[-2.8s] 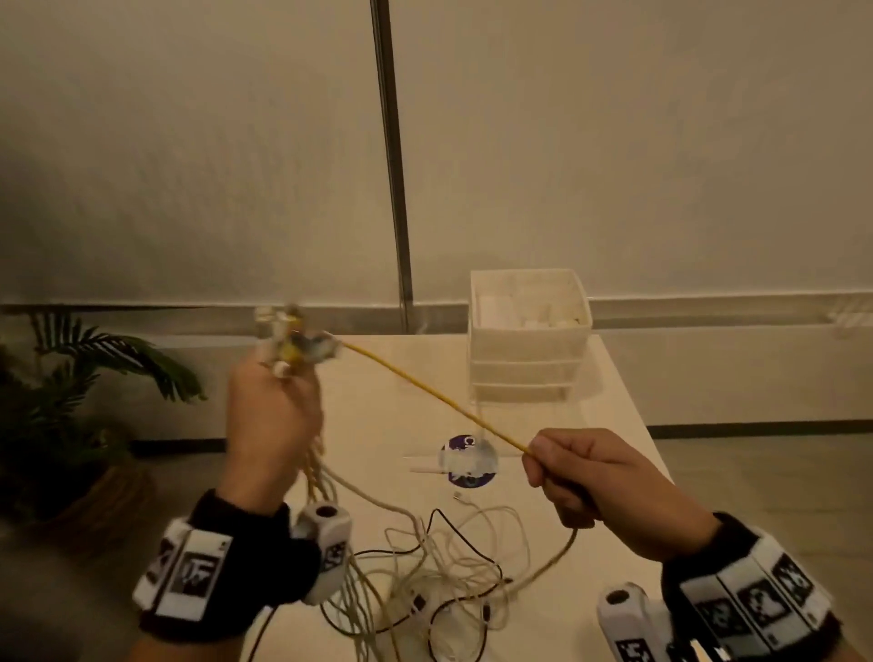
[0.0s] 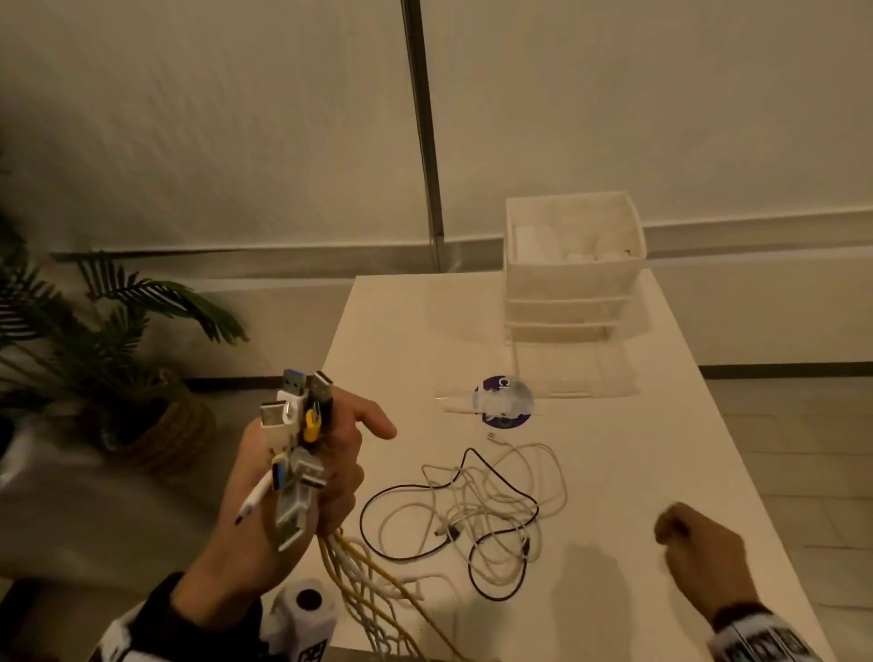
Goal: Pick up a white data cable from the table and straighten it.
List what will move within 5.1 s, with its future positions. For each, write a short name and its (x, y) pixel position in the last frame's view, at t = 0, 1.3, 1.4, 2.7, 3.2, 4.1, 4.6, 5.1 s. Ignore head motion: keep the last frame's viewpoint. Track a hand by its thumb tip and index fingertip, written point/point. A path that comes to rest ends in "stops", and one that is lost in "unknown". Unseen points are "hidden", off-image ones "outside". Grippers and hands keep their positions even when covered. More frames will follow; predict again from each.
bundle of data cables: hidden (306, 396) (321, 386) (375, 337) (414, 336) (255, 313) (403, 327) (297, 315)
white data cable: (457, 519) (441, 456) (452, 439) (327, 322) (362, 302) (452, 439) (501, 325) (444, 291)

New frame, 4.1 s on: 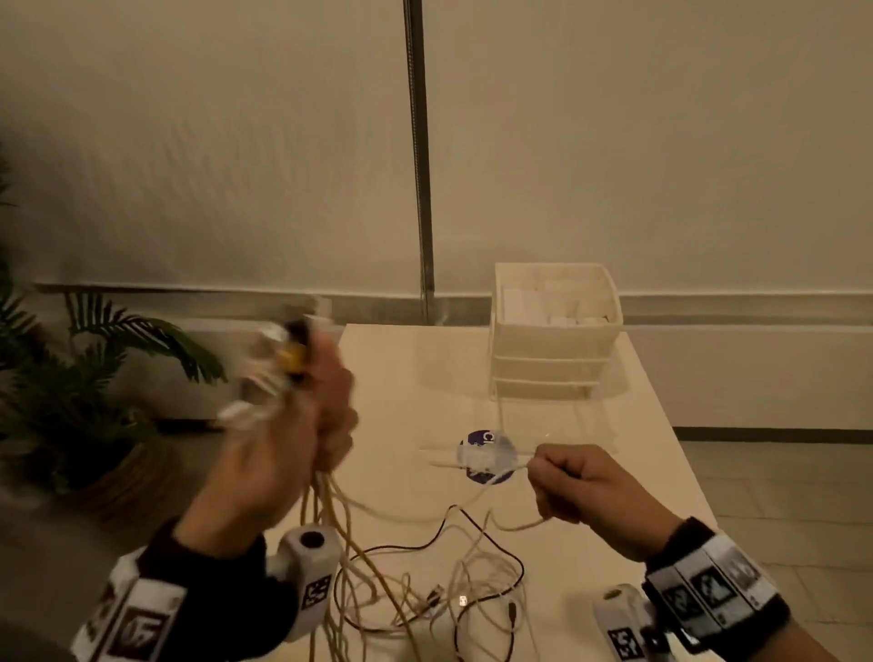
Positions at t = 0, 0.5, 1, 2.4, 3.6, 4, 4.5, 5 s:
bundle of data cables: (280, 369) (407, 385) (303, 367) (476, 429) (498, 434) (398, 362) (482, 437) (389, 403)
white data cable: (471, 494) (491, 399) (446, 367) (537, 510) (551, 517) (481, 399) (549, 525) (477, 480)
left hand: (329, 344)/(314, 406) (438, 381)/(450, 408) (309, 377)/(309, 368) (477, 427)/(492, 420) (491, 439)/(506, 435) (394, 365)/(420, 361) (474, 438)/(493, 432) (377, 401)/(391, 407)
right hand: (525, 466)/(551, 505) (522, 425)/(519, 463) (538, 432)/(547, 472) (507, 422)/(504, 457) (515, 422)/(498, 445) (521, 456)/(524, 488) (517, 420)/(516, 454) (528, 517)/(535, 553)

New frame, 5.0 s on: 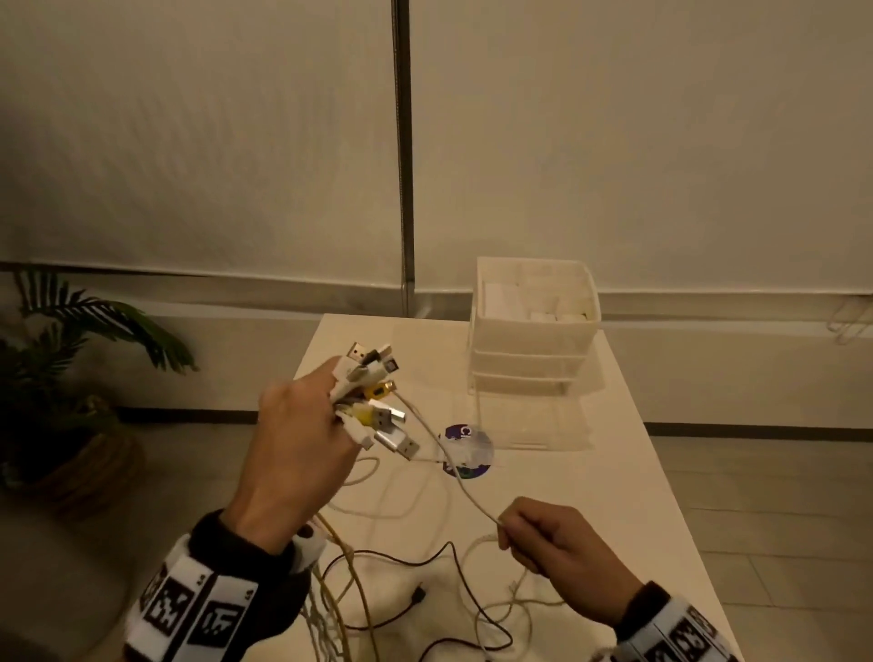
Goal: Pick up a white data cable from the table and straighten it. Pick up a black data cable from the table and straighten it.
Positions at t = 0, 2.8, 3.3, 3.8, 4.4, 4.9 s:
bundle of data cables: (368, 399) hidden hidden (180, 625) (268, 524) (413, 434)
white data cable: (457, 478) hidden hidden outside hidden hidden
black data cable: (450, 560) (450, 560) (450, 560) (450, 560) (477, 550) (507, 557)

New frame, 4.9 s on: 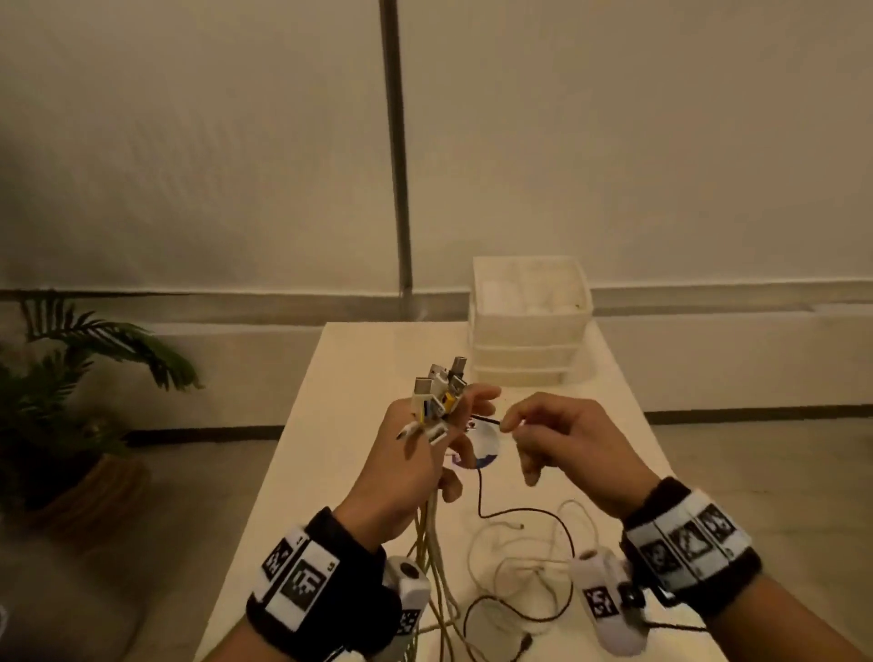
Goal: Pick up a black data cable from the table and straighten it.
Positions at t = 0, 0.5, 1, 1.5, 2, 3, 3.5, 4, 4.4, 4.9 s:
bundle of data cables: (436, 403) (478, 373) (449, 363) (417, 383) (324, 353) (473, 442) (452, 431) (359, 344) (501, 403) (390, 352)
black data cable: (525, 512) (492, 424) (498, 525) (488, 518) (441, 440) (471, 528) (501, 407) (461, 367) (481, 489) (428, 389)
left hand: (476, 396)/(498, 403) (496, 377)/(522, 386) (476, 351)/(491, 383) (455, 379)/(474, 363) (368, 336)/(380, 359) (504, 450)/(501, 464) (461, 431)/(467, 396) (364, 367)/(381, 369) (498, 410)/(517, 369) (388, 349)/(406, 350)
right hand: (515, 436)/(499, 424) (533, 352)/(512, 373) (482, 375)/(476, 365) (446, 418)/(447, 399) (472, 454)/(500, 486) (505, 449)/(515, 465) (525, 415)/(540, 441) (553, 401)/(556, 424) (522, 386)/(524, 411) (553, 417)/(557, 445)

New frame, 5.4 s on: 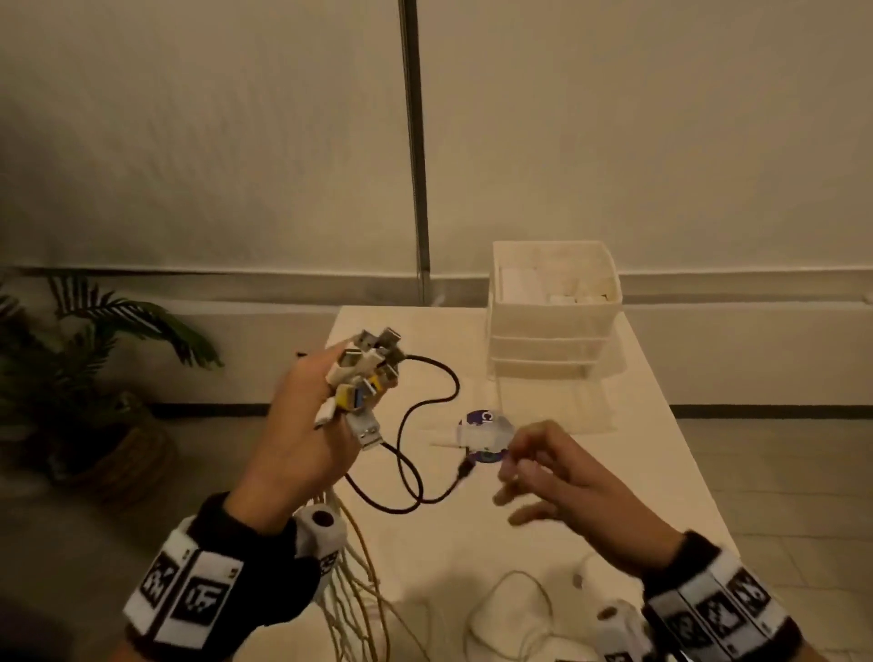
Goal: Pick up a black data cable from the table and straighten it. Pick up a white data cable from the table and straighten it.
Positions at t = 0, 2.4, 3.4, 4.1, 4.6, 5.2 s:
bundle of data cables: (363, 382) (492, 425) (471, 431) (522, 516) (398, 430) (404, 412)
black data cable: (409, 430) outside (534, 617) outside (463, 626) (458, 604)
white data cable: (518, 614) (518, 614) (523, 593) (567, 620) (532, 491) (515, 483)
left hand: (373, 376)/(392, 382) (555, 415)/(563, 451) (516, 412)/(528, 458) (556, 532)/(566, 549) (440, 435)/(455, 409) (404, 432)/(440, 417)
right hand: (516, 473)/(509, 462) (623, 604)/(600, 578) (526, 491)/(508, 459) (568, 523)/(562, 561) (573, 531)/(572, 576) (568, 522)/(561, 569)

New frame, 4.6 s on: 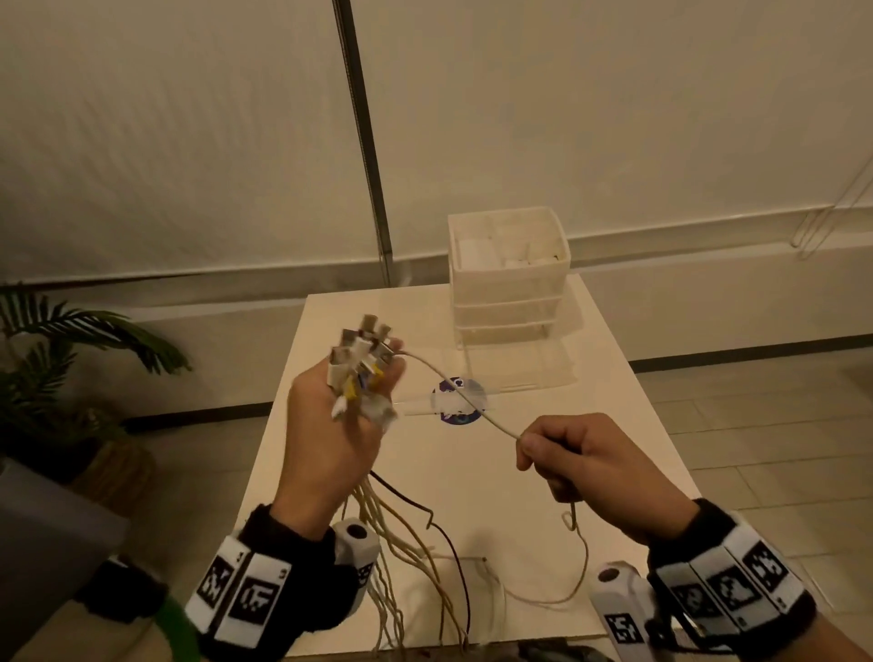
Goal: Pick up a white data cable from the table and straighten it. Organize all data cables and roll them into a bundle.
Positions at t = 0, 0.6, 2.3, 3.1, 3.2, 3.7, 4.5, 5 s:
bundle of data cables: (362, 371) (368, 362) (426, 390) (394, 384) (389, 383) (366, 379) (262, 500) (319, 480)
black data cable: (434, 525) (432, 517) (458, 517) (448, 534) (447, 536) (440, 548) (353, 555) (391, 592)
white data cable: (491, 420) (478, 420) (504, 423) (484, 490) (482, 499) (466, 552) hidden hidden
left hand: (400, 373)/(411, 347) (371, 381)/(400, 361) (445, 391)/(447, 336) unknown

